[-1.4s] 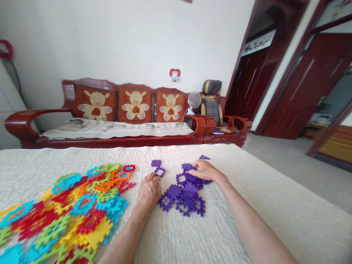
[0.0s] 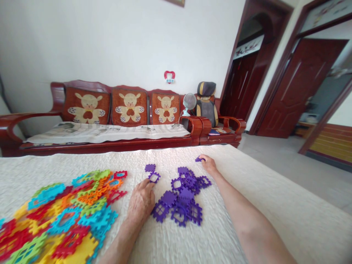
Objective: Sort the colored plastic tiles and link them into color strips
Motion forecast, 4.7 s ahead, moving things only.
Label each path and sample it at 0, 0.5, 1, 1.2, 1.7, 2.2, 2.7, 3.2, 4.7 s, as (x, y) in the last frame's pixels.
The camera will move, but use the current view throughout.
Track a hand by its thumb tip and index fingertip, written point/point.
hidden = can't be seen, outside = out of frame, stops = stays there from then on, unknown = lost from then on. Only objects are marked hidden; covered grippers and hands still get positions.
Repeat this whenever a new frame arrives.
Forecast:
left hand: (150, 191)/(155, 184) (150, 191)/(155, 184) (150, 191)/(155, 185) (151, 190)/(156, 185) (172, 211)/(173, 192) (155, 199)/(163, 191) (143, 189)/(150, 182) (145, 189)/(152, 183) (148, 189)/(155, 185)
right hand: (204, 161)/(198, 158) (205, 161)/(201, 157) (200, 169)/(197, 163) (204, 171)/(200, 166) (203, 171)/(199, 166) (192, 171)/(187, 169) (186, 178)/(181, 178) (200, 168)/(196, 165) (194, 173)/(187, 172)

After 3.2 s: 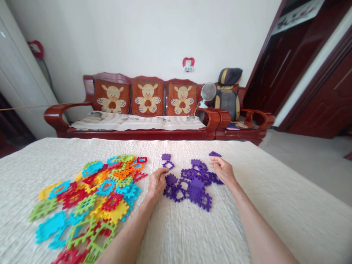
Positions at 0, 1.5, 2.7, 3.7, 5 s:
right hand: (214, 163)/(210, 160) (208, 166)/(201, 164) (215, 187)/(208, 172) (204, 192)/(198, 175) (198, 186)/(191, 170)

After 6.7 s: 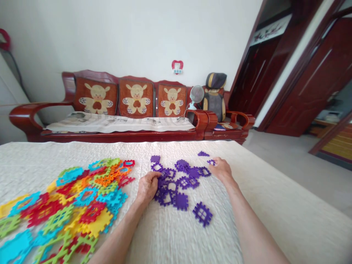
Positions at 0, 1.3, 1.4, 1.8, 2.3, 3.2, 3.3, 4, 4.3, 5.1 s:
small purple cutout tile: (211, 162) (204, 152) stops
small purple open-frame tile: (204, 172) (204, 172) (204, 172) (204, 172) (204, 172) (205, 170) (207, 168) (208, 164) stops
right hand: (210, 165)/(212, 159) (202, 153)/(207, 149) (201, 153)/(206, 149) (199, 154)/(205, 150) (198, 154)/(205, 150) (210, 175)/(201, 168) (210, 170)/(203, 166) (205, 165)/(212, 162) (211, 165)/(209, 162) (206, 164)/(212, 162)

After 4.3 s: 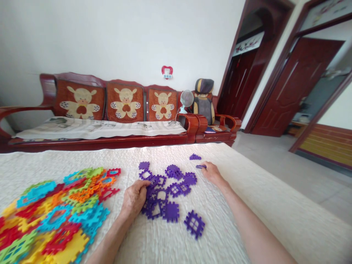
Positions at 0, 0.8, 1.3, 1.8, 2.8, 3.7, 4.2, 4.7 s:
small purple open-frame tile: (201, 166) (199, 166) (195, 158) (195, 157) (196, 159) (196, 159) hidden hidden
small solid purple square tile: (190, 178) (190, 178) (190, 178) (190, 178) (189, 178) (201, 168) (198, 158) (198, 158)
right hand: (202, 169)/(200, 166) (197, 168)/(203, 165) (193, 158)/(198, 153) (195, 159)/(198, 154) (195, 183)/(185, 176) (198, 168)/(206, 163) (196, 160)/(201, 153) (196, 161)/(200, 155)

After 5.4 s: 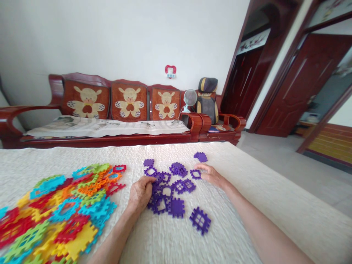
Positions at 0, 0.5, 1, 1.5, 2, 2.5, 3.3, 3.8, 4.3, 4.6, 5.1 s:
small purple open-frame tile: (196, 174) (196, 173) (204, 169) (204, 168) (205, 169) (205, 160) stops
right hand: (203, 175)/(195, 169) (204, 179)/(194, 173) (206, 167)/(202, 160) (201, 168)/(209, 161) (204, 171)/(208, 162) (204, 163)/(207, 156) (202, 161)/(206, 156) (202, 161)/(206, 156) (201, 160)/(203, 154) (184, 168)/(183, 162) (182, 175)/(181, 164)

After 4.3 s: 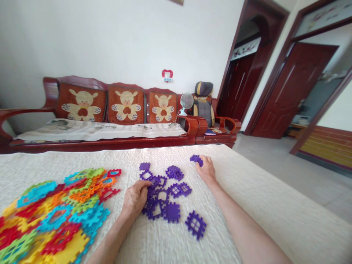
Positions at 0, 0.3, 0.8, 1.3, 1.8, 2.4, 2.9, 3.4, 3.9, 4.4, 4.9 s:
small purple open-frame tile: hidden (177, 175) (179, 172) (189, 166) (201, 163) (200, 163) (200, 161) (201, 164) (201, 164) (201, 164) hidden
small solid purple square tile: (174, 171) (174, 171) (174, 171) (174, 171) (174, 171) (174, 171) (174, 171) (173, 170) (181, 164) (186, 168) (202, 165)
right hand: (197, 163)/(199, 157) (180, 172)/(180, 165) (178, 179)/(177, 167) (187, 170)/(189, 159) (199, 165)/(204, 158) (198, 165)/(203, 159) (197, 163)/(200, 157) (173, 172)/(175, 165) (181, 168)/(182, 162) (186, 170)/(187, 164) (202, 168)/(207, 162)

